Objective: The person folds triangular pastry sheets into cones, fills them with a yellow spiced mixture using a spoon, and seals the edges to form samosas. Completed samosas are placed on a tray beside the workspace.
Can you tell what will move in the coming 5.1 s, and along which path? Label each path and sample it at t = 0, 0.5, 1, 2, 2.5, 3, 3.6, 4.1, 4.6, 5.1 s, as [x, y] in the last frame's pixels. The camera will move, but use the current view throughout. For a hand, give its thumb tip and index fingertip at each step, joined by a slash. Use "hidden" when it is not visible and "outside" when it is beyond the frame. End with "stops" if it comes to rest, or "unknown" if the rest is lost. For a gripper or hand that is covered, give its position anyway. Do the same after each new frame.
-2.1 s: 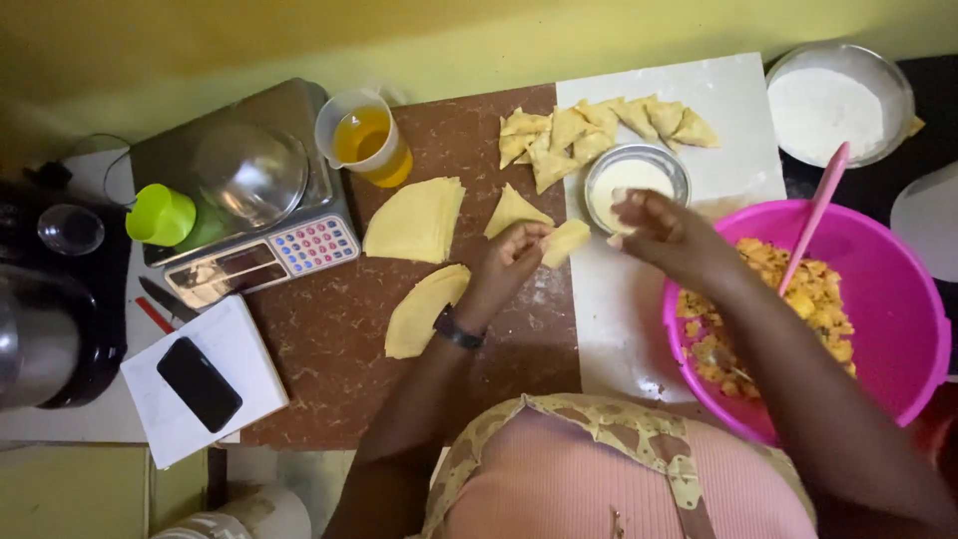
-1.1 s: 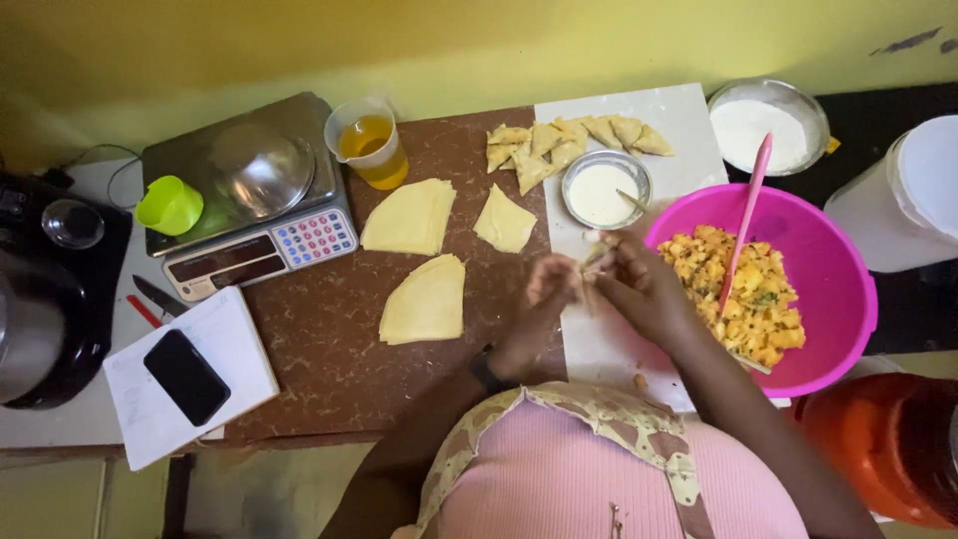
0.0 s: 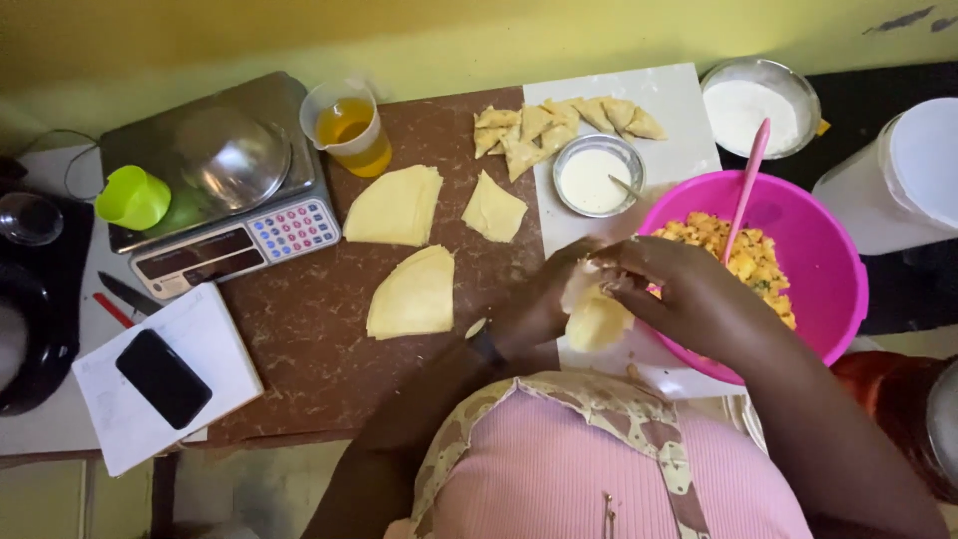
pastry sheet (samosa wrapper): [594, 311] [628, 326] [669, 346] [641, 293] [673, 253] [662, 259] stops
metal spoon: hidden hidden hidden [701, 323] [722, 311] hidden hidden hidden hidden hidden
left hand: [589, 308]/[599, 252] [638, 364]/[648, 324] [665, 396]/[683, 328] [667, 309]/[666, 261] [689, 266]/[684, 220] [685, 277]/[679, 229] [679, 276]/[665, 243] [683, 276]/[670, 242] [689, 270]/[679, 239] [681, 276]/[667, 247]
right hand: [614, 289]/[601, 263] [644, 272]/[629, 243] [703, 294]/[684, 271] [727, 341]/[731, 339] [733, 322]/[725, 320] [715, 354]/[708, 354] [713, 325]/[707, 323] [716, 333]/[710, 338] [703, 322]/[701, 334] [707, 318]/[699, 336]

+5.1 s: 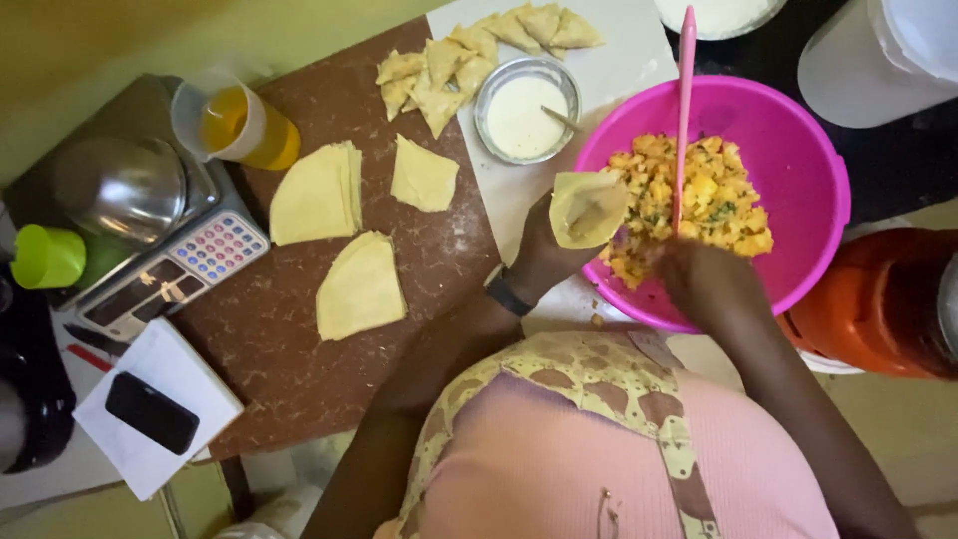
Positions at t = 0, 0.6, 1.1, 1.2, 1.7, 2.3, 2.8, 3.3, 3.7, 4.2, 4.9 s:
pastry sheet (samosa wrapper): [587, 210] [588, 207] [583, 211] [583, 209] [580, 207] [587, 214] [597, 226] [605, 251] [601, 255] [563, 317] [540, 301]
metal spoon: hidden hidden hidden hidden hidden [702, 228] [747, 232] [700, 225] [681, 240] [649, 306] [631, 269]
left hand: [614, 230]/[593, 199] [617, 228]/[607, 178] [617, 241]/[603, 185] [615, 225]/[600, 181] [608, 241]/[594, 192] [612, 256]/[596, 188] [616, 271]/[608, 201] [640, 293]/[619, 225] [638, 304]/[614, 223] [600, 350]/[582, 294] [592, 328]/[562, 266]
right hand: [659, 264]/[657, 280] [699, 281]/[679, 287] [671, 300]/[668, 293] [652, 293]/[655, 286] [639, 274]/[641, 264] [720, 255]/[714, 232] [737, 249]/[725, 243] [663, 233]/[666, 246] [649, 255]/[669, 275] [621, 311]/[628, 318] [614, 278]/[613, 291]

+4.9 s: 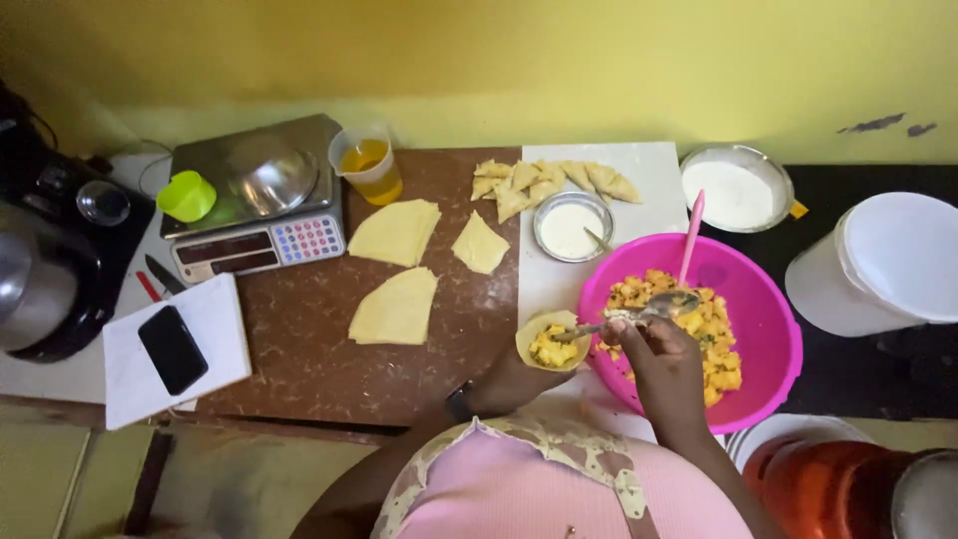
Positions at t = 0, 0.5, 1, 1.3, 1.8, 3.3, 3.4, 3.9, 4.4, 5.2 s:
pastry sheet (samosa wrapper): [552, 341] [579, 342] [561, 345] [545, 351] [540, 323] [538, 329] [540, 330] [545, 326] [532, 288] [549, 312]
metal spoon: [629, 319] [658, 302] [633, 318] [614, 321] [621, 287] [577, 303] [575, 298] [573, 279] [536, 340] [588, 285]
left hand: [586, 373]/[576, 322] [603, 372]/[589, 319] [590, 380]/[576, 328] [571, 381]/[562, 329] [565, 346]/[550, 311] [575, 355]/[560, 309] [571, 350]/[550, 300] [569, 356]/[553, 304] [558, 301]/[531, 261] [557, 321]/[553, 271]
right hand: [615, 322]/[612, 333] [644, 302]/[643, 324] [626, 325]/[621, 341] [601, 325]/[596, 340] [607, 288]/[602, 303] [565, 315]/[574, 321] [563, 309]/[571, 317] [560, 290]/[569, 301] [542, 337]/[539, 330] [575, 284]/[581, 302]

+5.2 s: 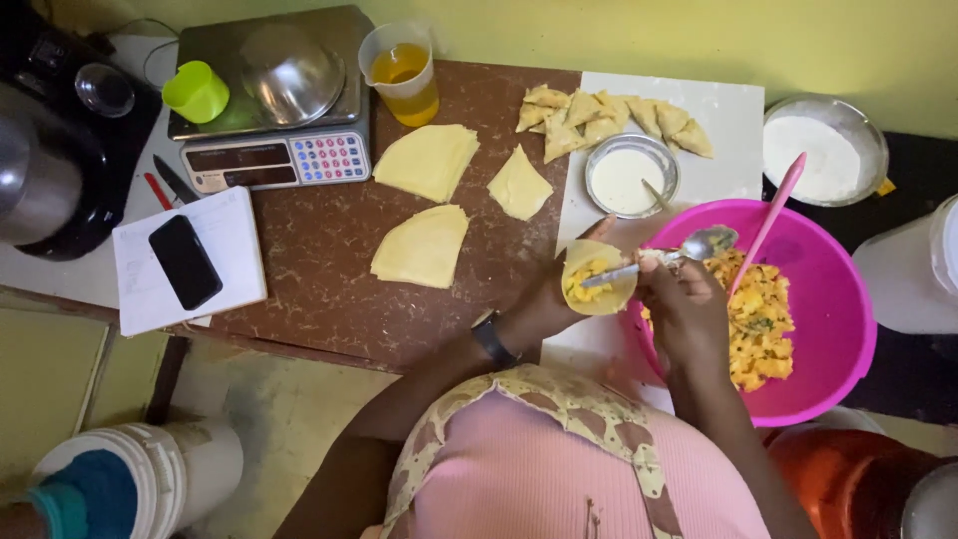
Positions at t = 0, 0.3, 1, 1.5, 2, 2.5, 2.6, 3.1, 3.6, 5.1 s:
pastry sheet (samosa wrapper): [597, 279] [600, 263] [594, 283] [594, 282] [596, 280] [591, 285] [591, 285] [593, 282] [591, 287] [600, 306]
metal spoon: [659, 259] [677, 250] [694, 260] [667, 268] [667, 269] [676, 266] [677, 270] [701, 270] [722, 306] [672, 335]
left hand: [606, 290]/[607, 232] [605, 310]/[616, 258] [613, 303]/[600, 256] [614, 302]/[610, 264] [610, 298]/[609, 259] [601, 300]/[594, 267] [600, 303]/[592, 269] [604, 317]/[604, 291] [607, 323]/[603, 283] [598, 336]/[602, 301]
right hand: [643, 257]/[645, 278] [664, 246]/[668, 268] [683, 258]/[682, 275] [654, 265]/[655, 286] [656, 267]/[658, 290] [661, 263]/[667, 281] [665, 264]/[667, 285] [693, 270]/[696, 284] [755, 329]/[730, 327] [690, 357]/[686, 346]

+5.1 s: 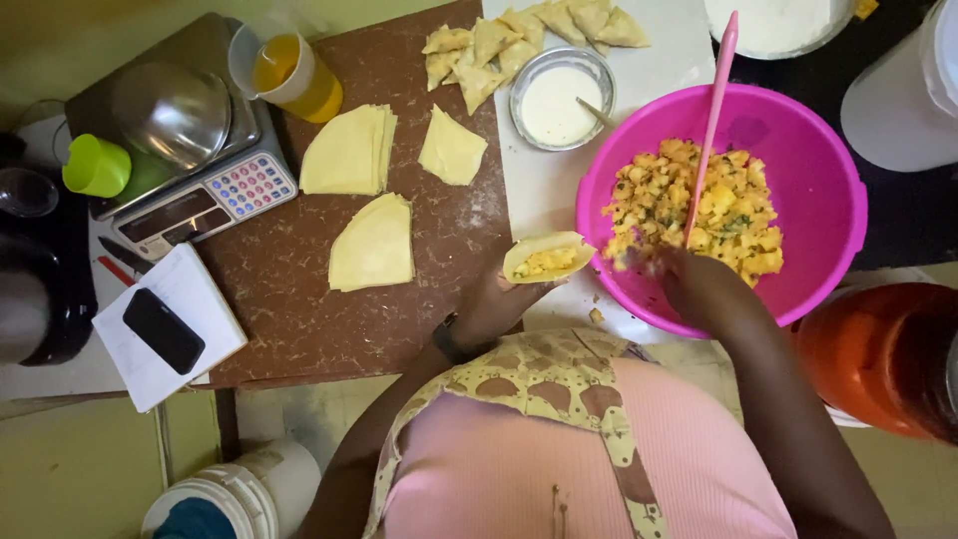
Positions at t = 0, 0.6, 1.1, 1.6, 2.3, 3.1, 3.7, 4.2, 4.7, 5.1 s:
pastry sheet (samosa wrapper): [546, 259] [550, 256] [552, 241] [548, 239] [541, 206] [534, 205] [552, 222] [548, 215] [548, 219] [527, 229]
metal spoon: [642, 258] [649, 257] [645, 237] [689, 201] [570, 268] [556, 283] [591, 207] [628, 175] [679, 165] [671, 246]
left hand: [553, 291]/[548, 252] [562, 285]/[558, 243] [567, 283]/[558, 233] [568, 261]/[555, 219] [559, 218]/[549, 179] [546, 219]/[529, 180] [579, 247]/[567, 198] [572, 246]/[572, 198] [566, 262]/[576, 191] [530, 243]/[548, 223]
right hand: [664, 277]/[662, 264] [664, 285]/[662, 269] [627, 257]/[636, 249] [651, 232]/[660, 231] [577, 263]/[573, 254] [568, 275]/[550, 263] [591, 199]/[592, 219] [614, 178]/[622, 196] [679, 165]/[681, 177] [681, 251]/[683, 257]

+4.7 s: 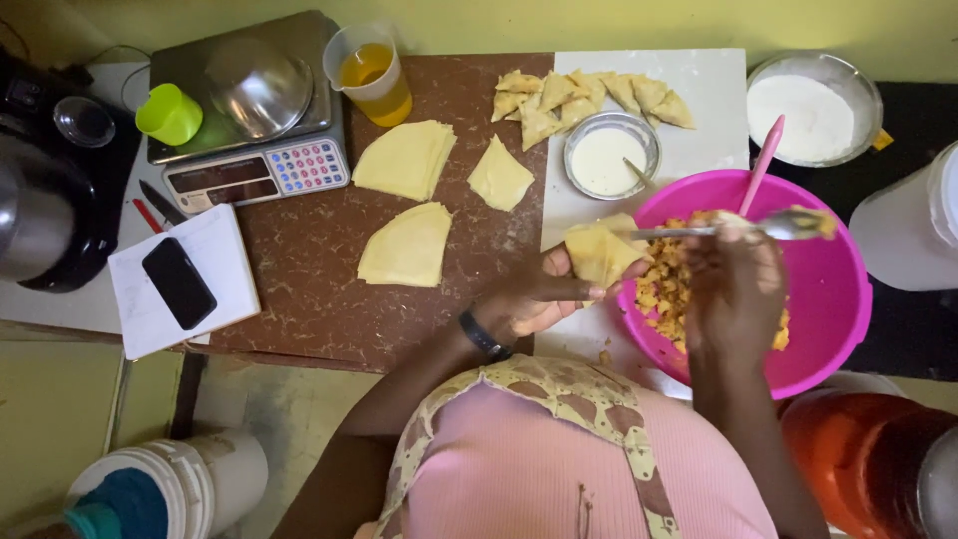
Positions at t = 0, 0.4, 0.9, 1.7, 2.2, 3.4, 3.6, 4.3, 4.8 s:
pastry sheet (samosa wrapper): [603, 250] [583, 254] [595, 262] [594, 264] [592, 270] [545, 260] [516, 254] [486, 224] [514, 240]
metal spoon: [726, 229] [690, 306] [722, 310] stops
left hand: [614, 289]/[632, 232] [585, 266]/[602, 254] [596, 291]/[595, 254] [600, 286]/[601, 266] [587, 299]/[591, 274] [566, 274]/[566, 250] [520, 257]/[537, 243] [491, 217]/[497, 206] [521, 232]/[528, 230]
right hand: [727, 228]/[728, 239] [701, 311]/[700, 318] [627, 320]/[619, 298] [647, 299]/[634, 258] [624, 292]/[620, 245] [620, 271]/[612, 231] [634, 173]/[625, 171] [576, 186]/[609, 195] [573, 199]/[559, 229]

